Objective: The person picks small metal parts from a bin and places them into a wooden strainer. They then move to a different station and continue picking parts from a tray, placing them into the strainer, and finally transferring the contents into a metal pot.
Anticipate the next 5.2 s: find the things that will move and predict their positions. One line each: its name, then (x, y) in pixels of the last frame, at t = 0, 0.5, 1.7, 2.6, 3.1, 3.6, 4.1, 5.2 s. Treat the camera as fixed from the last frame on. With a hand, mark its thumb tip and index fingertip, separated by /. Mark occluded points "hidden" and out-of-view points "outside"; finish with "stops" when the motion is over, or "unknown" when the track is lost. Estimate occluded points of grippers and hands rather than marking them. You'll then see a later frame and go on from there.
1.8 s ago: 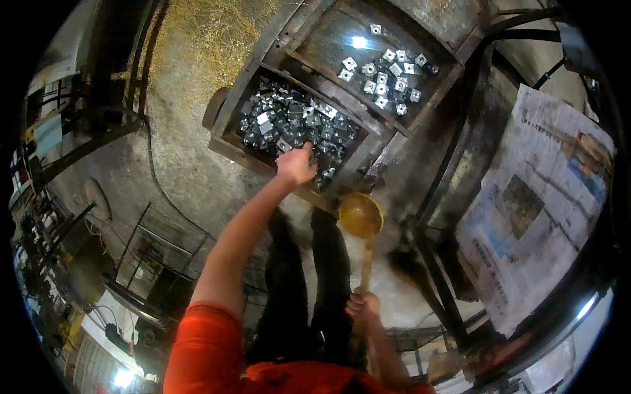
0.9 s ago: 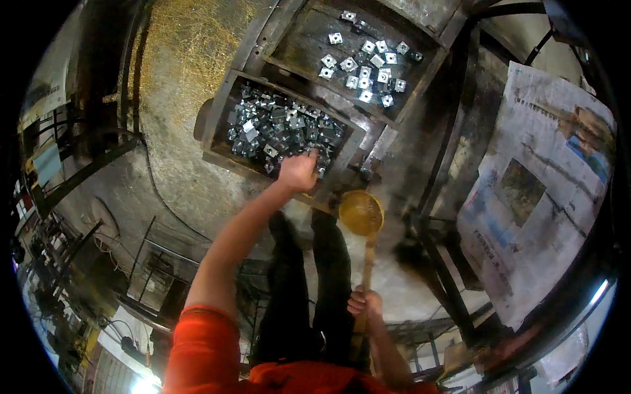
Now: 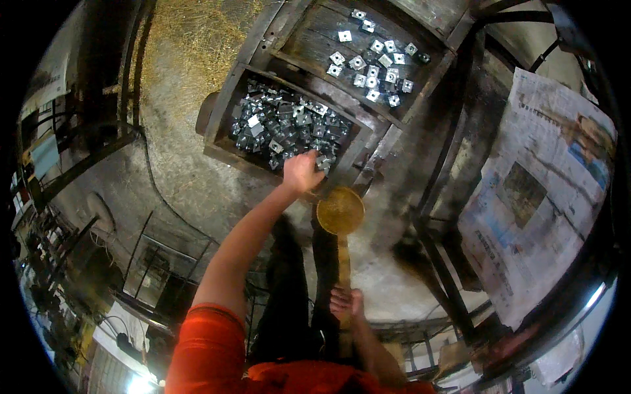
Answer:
small square metal part: hidden hidden hidden (300, 131) (276, 129) hidden hidden hidden
left hand: (320, 171)/(315, 157) (321, 112)/(313, 90) (295, 147)/(283, 138) (305, 138)/(295, 128) (280, 137)/(272, 123) (310, 157)/(303, 143) (322, 152)/(313, 142) (294, 160)/(288, 143)

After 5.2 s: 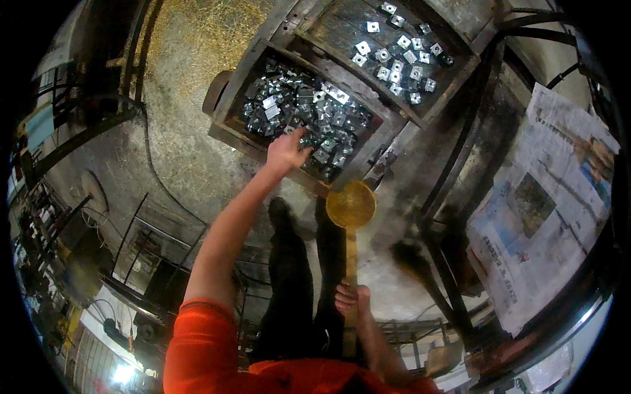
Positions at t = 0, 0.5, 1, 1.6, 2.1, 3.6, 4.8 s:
left hand: (308, 148)/(303, 129) (314, 166)/(302, 165) (295, 147)/(303, 158) (345, 107)/(344, 123) (325, 167)/(312, 160) (336, 135)/(328, 125) (334, 158)/(324, 144)

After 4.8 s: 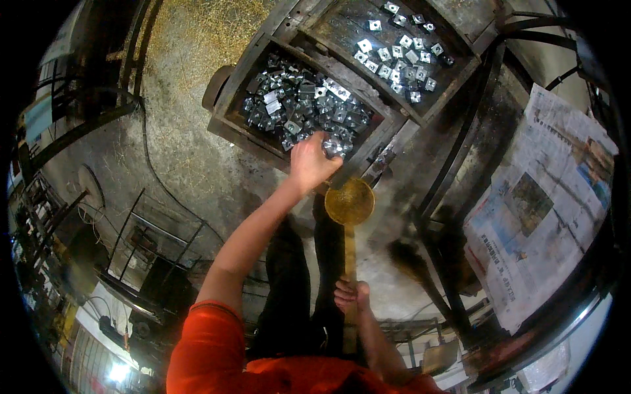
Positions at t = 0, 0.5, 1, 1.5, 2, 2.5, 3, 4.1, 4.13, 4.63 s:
small square metal part: hidden hidden hidden hidden (331, 155) (338, 147) (393, 97) hidden hidden hidden
left hand: (335, 154)/(325, 140) (297, 162)/(299, 146) (328, 165)/(328, 157) (339, 161)/(329, 160) (332, 155)/(330, 157) (333, 143)/(335, 146) (387, 98)/(384, 98) (329, 142)/(345, 140) (328, 141)/(345, 139) (337, 154)/(331, 144)

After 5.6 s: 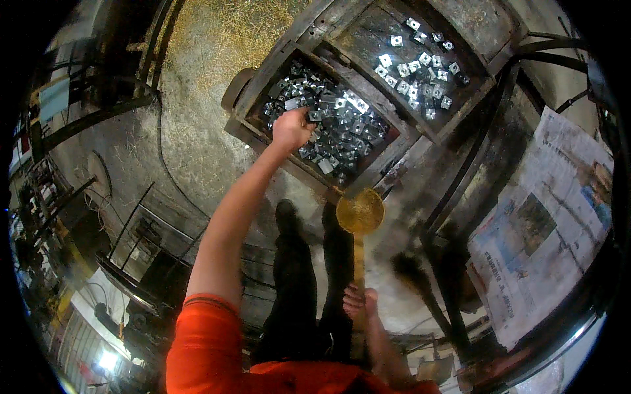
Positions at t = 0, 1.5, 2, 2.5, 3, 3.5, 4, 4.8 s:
small square metal part: hidden hidden (309, 136) (322, 136) (350, 140) (348, 145) (339, 145) (343, 151)
left hand: (314, 127)/(308, 115) (304, 142)/(311, 127) (308, 146)/(304, 132) (334, 143)/(329, 134) (353, 151)/(348, 124) (338, 145)/(342, 139) (328, 143)/(338, 136) (347, 163)/(343, 140)

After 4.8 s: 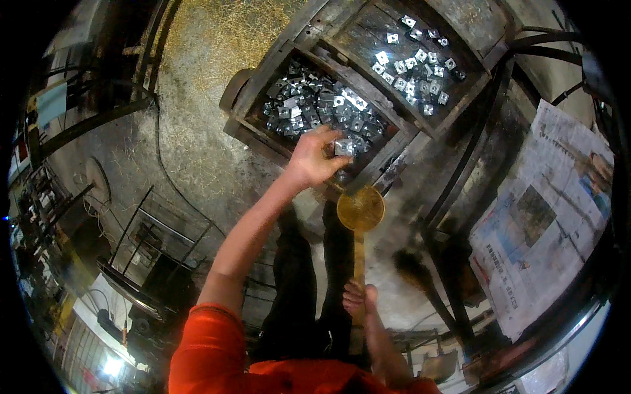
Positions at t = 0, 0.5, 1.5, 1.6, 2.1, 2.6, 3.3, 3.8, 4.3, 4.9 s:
left hand: (348, 159)/(343, 137) (338, 158)/(335, 139) (295, 123)/(292, 117) (295, 121)/(291, 117) (291, 106)/(287, 119) (289, 129)/(290, 122) (303, 145)/(302, 135) (320, 152)/(315, 148) (311, 145)/(312, 140) (327, 152)/(316, 146)

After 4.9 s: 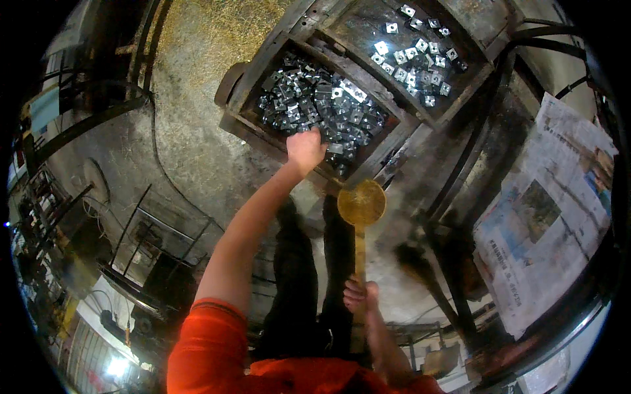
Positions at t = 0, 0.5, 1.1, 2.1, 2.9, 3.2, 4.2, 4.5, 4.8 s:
small square metal part: hidden hidden hidden hidden (341, 119) (315, 109) hidden hidden hidden
small square metal part: hidden hidden hidden hidden hidden hidden hidden (338, 129) (320, 119)
left hand: (325, 146)/(314, 140) (332, 161)/(333, 152) (323, 159)/(320, 140) (339, 122)/(336, 104) (329, 114)/(333, 124) (315, 108)/(314, 109) (353, 123)/(345, 113) (327, 124)/(337, 129) (312, 112)/(318, 115)

